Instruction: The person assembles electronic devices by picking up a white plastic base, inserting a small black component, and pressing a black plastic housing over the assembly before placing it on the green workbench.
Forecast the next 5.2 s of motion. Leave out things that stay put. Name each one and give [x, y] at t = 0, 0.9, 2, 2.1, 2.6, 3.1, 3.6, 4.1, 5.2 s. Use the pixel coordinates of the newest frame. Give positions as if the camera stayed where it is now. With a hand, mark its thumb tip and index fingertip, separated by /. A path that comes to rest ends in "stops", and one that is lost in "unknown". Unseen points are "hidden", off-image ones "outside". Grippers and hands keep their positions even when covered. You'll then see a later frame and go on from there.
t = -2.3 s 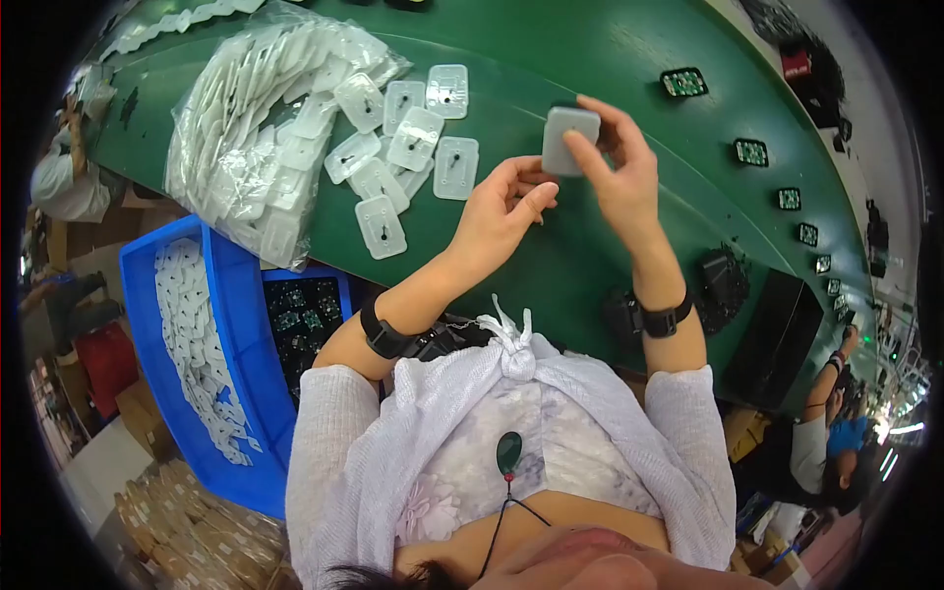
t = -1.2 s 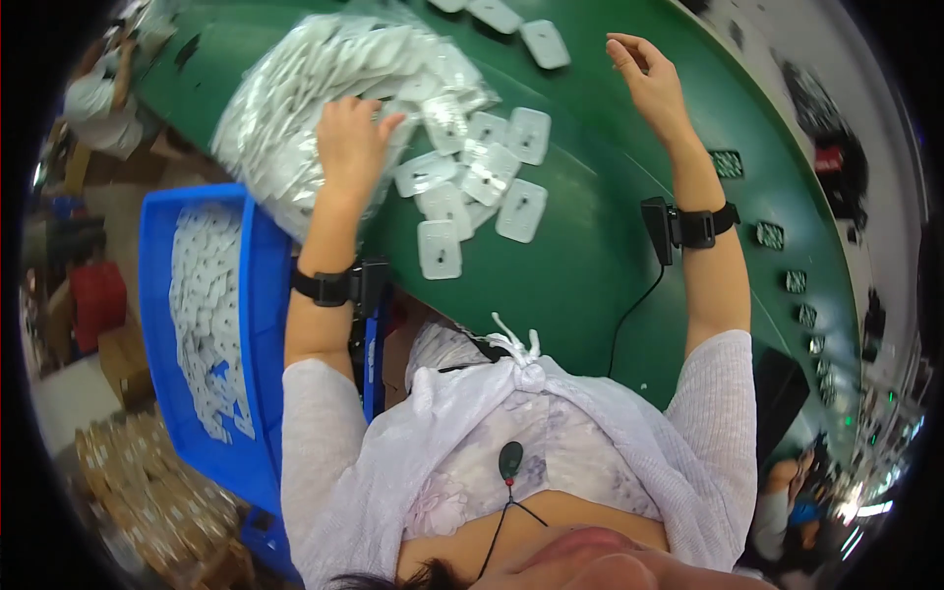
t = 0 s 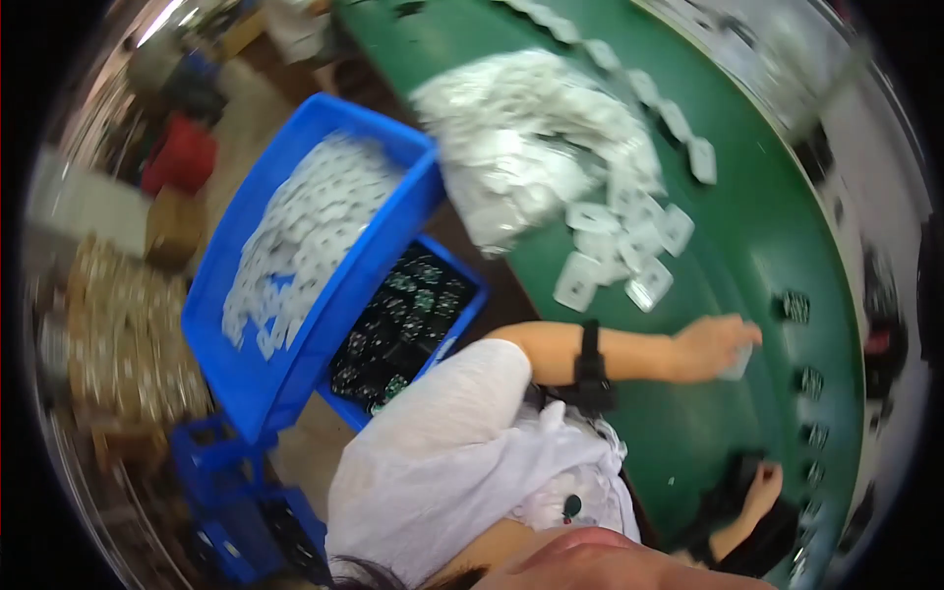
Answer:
white plastic base: [736, 358] hidden [726, 348] [727, 343] [723, 347] [724, 345] [727, 344] [720, 349] [705, 350]
left hand: [732, 356]/[753, 341] [723, 358]/[720, 350] [719, 347]/[718, 341] [718, 338]/[713, 336] [714, 347]/[716, 344] [711, 344]/[713, 345] [719, 344]/[716, 346] [715, 342]/[714, 346] [686, 362]/[716, 331]
right hand: [762, 465]/[764, 468] [738, 357]/[737, 352] [731, 362]/[729, 363] [731, 357]/[729, 355] [721, 357]/[723, 359] [722, 356]/[721, 357] [722, 352]/[725, 355] [718, 351]/[725, 354] [779, 323]/[791, 314]

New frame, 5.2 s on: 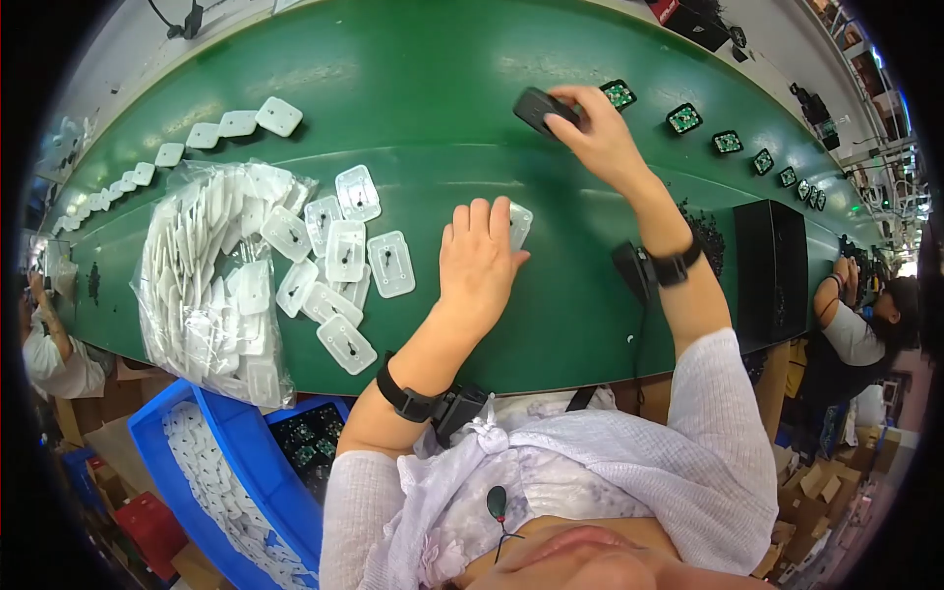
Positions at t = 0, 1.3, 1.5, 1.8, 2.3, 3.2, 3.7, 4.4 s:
white plastic base: [516, 226] hidden hidden hidden [531, 214] [518, 201] [462, 94] [414, 103]
black housing with circuit board: [544, 114] [505, 221] [508, 218] [521, 204] [523, 201] [509, 188] [464, 99] [407, 111]
left hand: [516, 253]/[503, 203] [477, 234]/[496, 205] [481, 239]/[497, 204] [505, 218]/[502, 185] [521, 213]/[513, 205] [515, 205]/[502, 195] [515, 204]/[493, 176] [505, 247]/[519, 229]
right hand: [552, 117]/[556, 94] [531, 235]/[518, 202] [530, 234]/[519, 200] [534, 197]/[529, 174] [548, 197]/[529, 170] [534, 198]/[529, 169] [465, 80]/[467, 74] [413, 258]/[391, 207]

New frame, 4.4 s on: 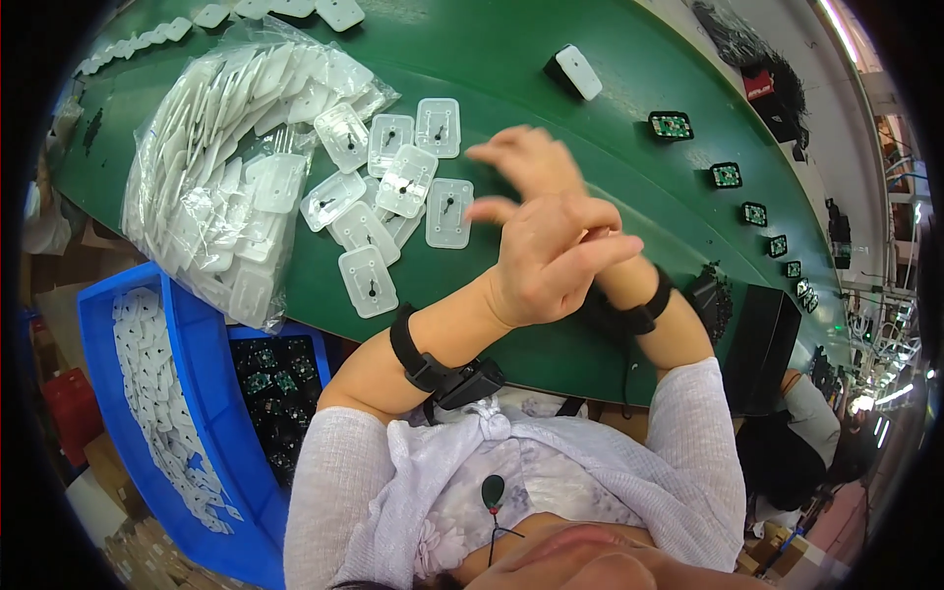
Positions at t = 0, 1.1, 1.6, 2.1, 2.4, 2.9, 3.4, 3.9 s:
white plastic base: [580, 72] [571, 67] [572, 123] [590, 171] [607, 183] [605, 178] [589, 146] [543, 59]
black housing with circuit board: [568, 75] [559, 68] [553, 115] [586, 164] [603, 179] [597, 168] [579, 136] [539, 66]
left hand: [598, 244]/[631, 235] [558, 178]/[556, 147] [526, 126]/[518, 91] [576, 171]/[573, 132] [582, 169]/[586, 135] [579, 161]/[581, 126] [569, 152]/[551, 106] [566, 158]/[545, 126]
right hand: [475, 215]/[476, 154] [554, 80]/[583, 44] [553, 150]/[569, 88] [576, 194]/[599, 131] [610, 180]/[607, 146] [600, 176]/[603, 144] [577, 149]/[576, 118] [534, 51]/[542, 53]

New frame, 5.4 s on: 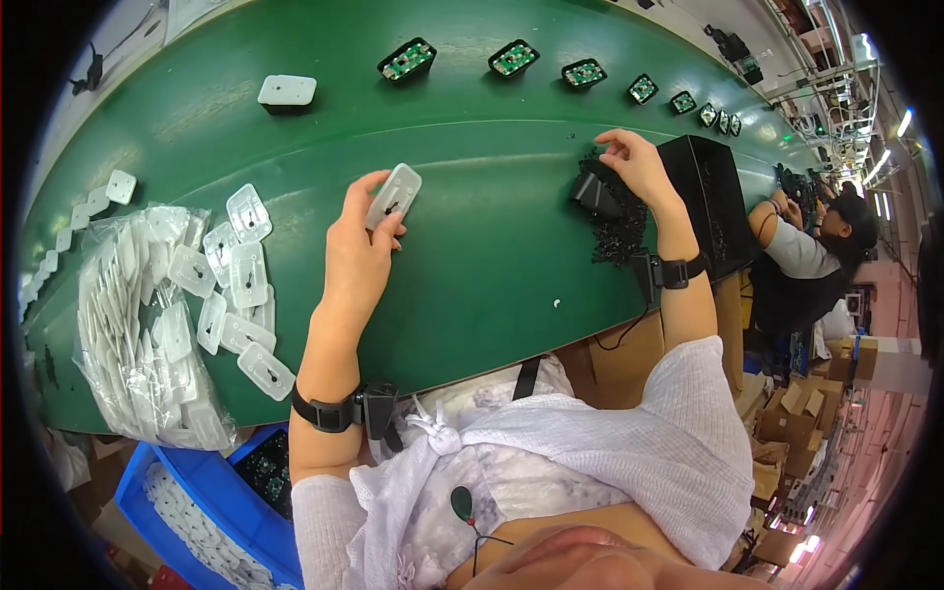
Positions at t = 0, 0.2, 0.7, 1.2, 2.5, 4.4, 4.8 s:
white plastic base: [394, 198] [396, 199] [403, 197] [374, 191] [352, 176] hidden hidden
black housing with circuit board: [406, 60] [406, 60] [406, 60] [406, 60] [406, 60] [346, 180] [349, 179]
small black component: hidden hidden [440, 182] [398, 189] [423, 202] stops
left hand: [391, 218]/[385, 165] [393, 214]/[393, 170] [404, 203]/[407, 173] [388, 198]/[390, 187] [345, 184]/[338, 163] [323, 209]/[330, 166] [334, 215]/[334, 173]
right hand: [604, 158]/[599, 142] [597, 155]/[596, 143] [447, 180]/[434, 153] [411, 192]/[409, 175] [433, 193]/[440, 190] [393, 174]/[369, 144] [392, 175]/[364, 149]

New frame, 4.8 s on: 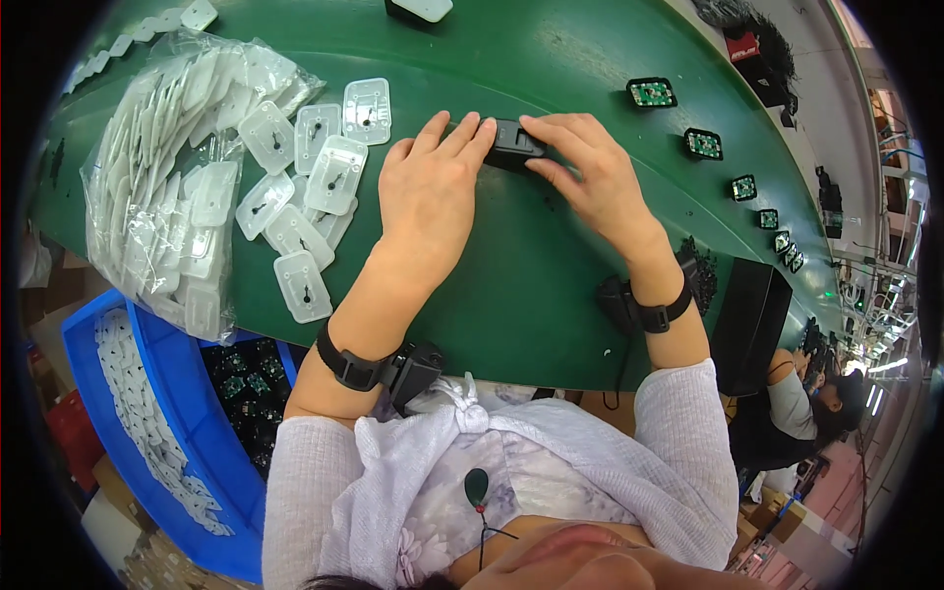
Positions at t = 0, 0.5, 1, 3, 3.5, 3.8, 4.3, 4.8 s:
white plastic base: hidden [516, 133] [506, 119] [437, 6] stops
black housing with circuit board: [512, 143] [508, 113] [495, 104] [428, 17] stops
white plastic base: hidden hidden hidden [231, 151] [541, 154] [507, 128] [529, 163] [535, 164]
small black component: [550, 200] [550, 200] [550, 200] [550, 200] [550, 200] [541, 208] [543, 157] [540, 158]
left hand: [462, 162]/[486, 123] [501, 134]/[488, 115] [511, 127]/[505, 125] [504, 128]/[504, 109] [526, 134]/[536, 138] [494, 130]/[497, 121] [525, 156]/[536, 145] [525, 162]/[535, 154]
right hand: [539, 160]/[531, 120] [543, 105]/[525, 77] [532, 104]/[526, 71] [257, 141]/[229, 122] [559, 152]/[552, 111] [545, 206]/[558, 189] [556, 163]/[550, 147] [551, 163]/[556, 157]

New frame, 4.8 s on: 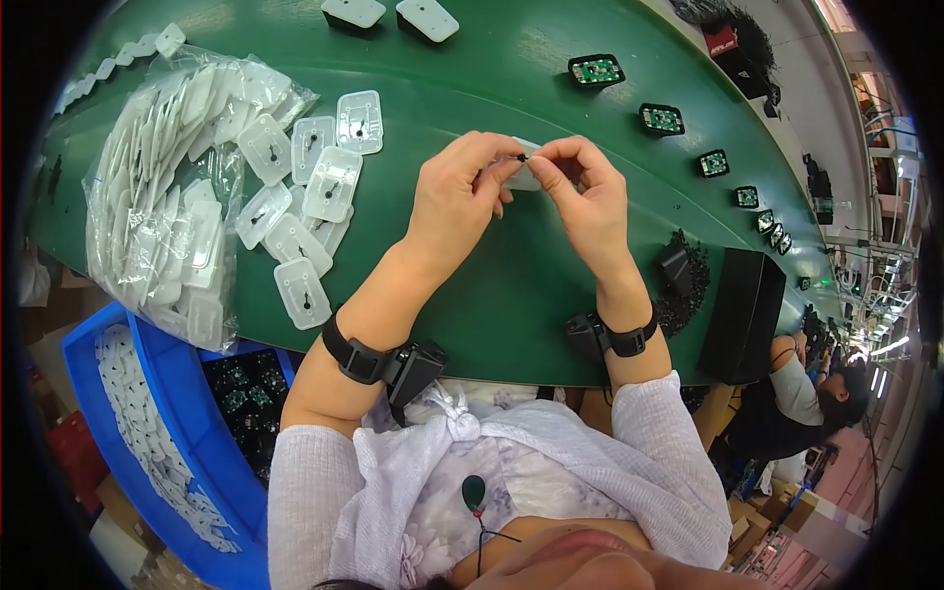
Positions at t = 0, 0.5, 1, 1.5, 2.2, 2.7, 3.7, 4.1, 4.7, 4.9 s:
white plastic base: [518, 164] [523, 147] [522, 150] [532, 158] [473, 180] [518, 171] hidden hidden [530, 134] [519, 119]
black housing with circuit board: [596, 71] [596, 71] [596, 71] [596, 71] [569, 54] [598, 183] [506, 172] [512, 170] [508, 119] [497, 109]
small black component: [522, 158] [516, 155] [519, 159] [520, 157] [469, 171] hidden hidden hidden hidden hidden
left hand: [509, 162]/[517, 154] [510, 163]/[510, 161] [510, 157]/[510, 157] [505, 157]/[510, 144] [465, 148]/[454, 134] [483, 181]/[522, 147] [466, 171]/[493, 140] [474, 179]/[494, 136] [510, 143]/[510, 145] [500, 132]/[512, 136]
right hand: [533, 162]/[538, 156] [526, 160]/[535, 160] [531, 160]/[556, 135] [529, 161]/[544, 155] [575, 71]/[580, 41] [601, 199]/[614, 168] [527, 188]/[515, 149] [533, 187]/[517, 148] [544, 124]/[533, 89] [522, 106]/[527, 73]

